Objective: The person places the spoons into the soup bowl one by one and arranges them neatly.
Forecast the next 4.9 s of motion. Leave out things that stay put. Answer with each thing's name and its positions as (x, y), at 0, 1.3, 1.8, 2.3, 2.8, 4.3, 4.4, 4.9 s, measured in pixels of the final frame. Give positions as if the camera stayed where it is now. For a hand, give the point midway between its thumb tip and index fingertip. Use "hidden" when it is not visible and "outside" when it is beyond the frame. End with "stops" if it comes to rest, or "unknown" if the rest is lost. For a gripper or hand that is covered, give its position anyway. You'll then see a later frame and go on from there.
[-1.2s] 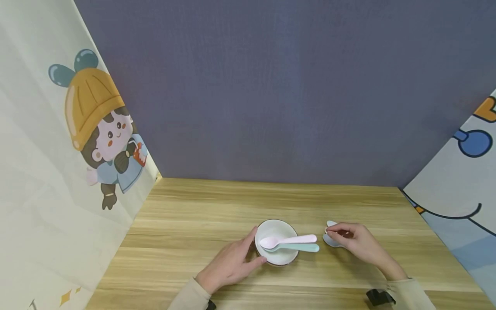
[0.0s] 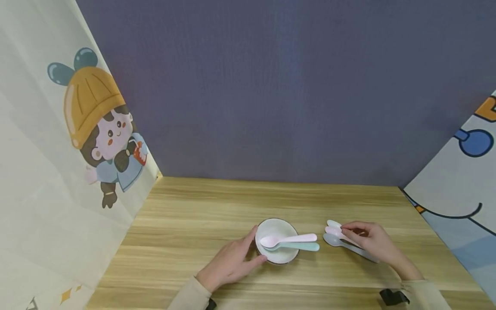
white plastic spoon: (340, 226) (340, 226) (340, 226) (340, 226) (361, 233) (363, 234) (367, 235) (386, 232)
right hand: (345, 232) (356, 234) (358, 234) (358, 236) (360, 237) (359, 237) (359, 237) (362, 234)

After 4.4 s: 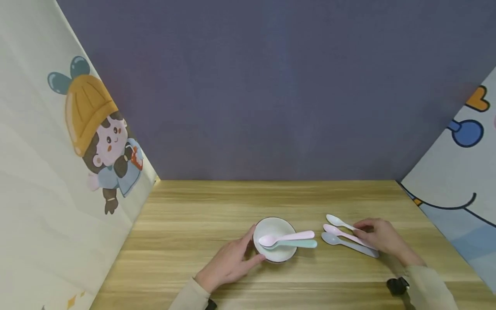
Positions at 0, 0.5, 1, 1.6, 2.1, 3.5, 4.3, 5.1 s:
white plastic spoon: (351, 228) (355, 225) (355, 224) (353, 223) (351, 223) (334, 219) (324, 220) (311, 226)
right hand: (357, 233) (361, 229) (360, 229) (358, 228) (355, 227) (340, 223) (331, 224) (319, 229)

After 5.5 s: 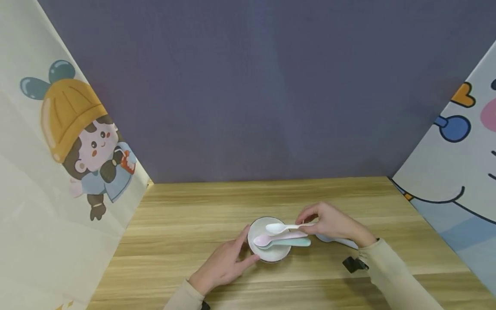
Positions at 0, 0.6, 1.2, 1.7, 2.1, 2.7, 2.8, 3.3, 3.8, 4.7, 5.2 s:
white plastic spoon: (292, 227) (284, 231) (280, 233) stops
right hand: (301, 231) (291, 235) (287, 237) (285, 236) (283, 235) (290, 228) (293, 226) (305, 224) (312, 224) (334, 225) (342, 227)

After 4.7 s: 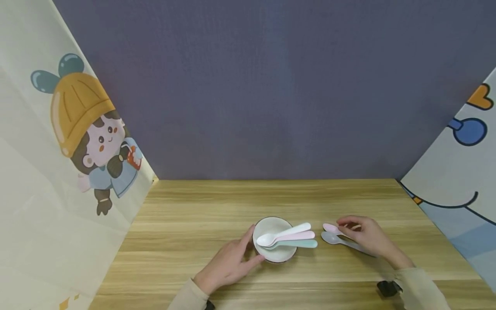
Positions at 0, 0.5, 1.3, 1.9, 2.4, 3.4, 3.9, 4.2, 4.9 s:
right hand: (341, 227) (349, 229) (348, 236) (349, 238) (349, 237) (347, 233) (344, 233) (343, 231) (338, 228)

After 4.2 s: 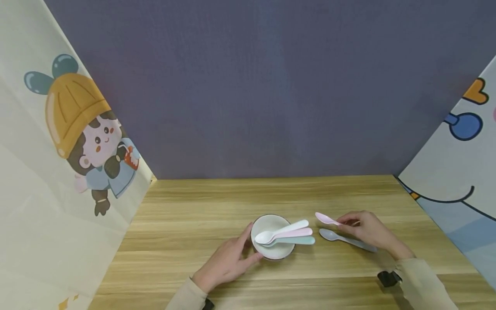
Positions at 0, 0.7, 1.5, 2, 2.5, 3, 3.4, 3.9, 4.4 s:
pink plastic spoon: (342, 225) (338, 223) (333, 221) (325, 218) (320, 218) (313, 218) (308, 218) (301, 219) (293, 219)
right hand: (341, 228) (336, 225) (330, 222) (324, 221) (319, 221) (313, 221) (308, 222) (301, 223) (293, 224)

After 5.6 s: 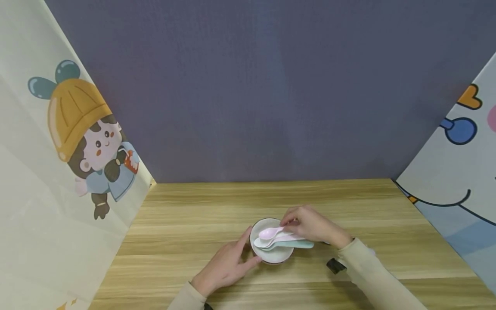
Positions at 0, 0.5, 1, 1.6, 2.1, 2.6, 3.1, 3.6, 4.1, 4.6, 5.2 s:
right hand: (285, 232) (281, 234) (281, 235) (286, 230) (290, 228) (303, 225) (311, 226) (320, 230) (326, 235) (332, 237) (338, 240)

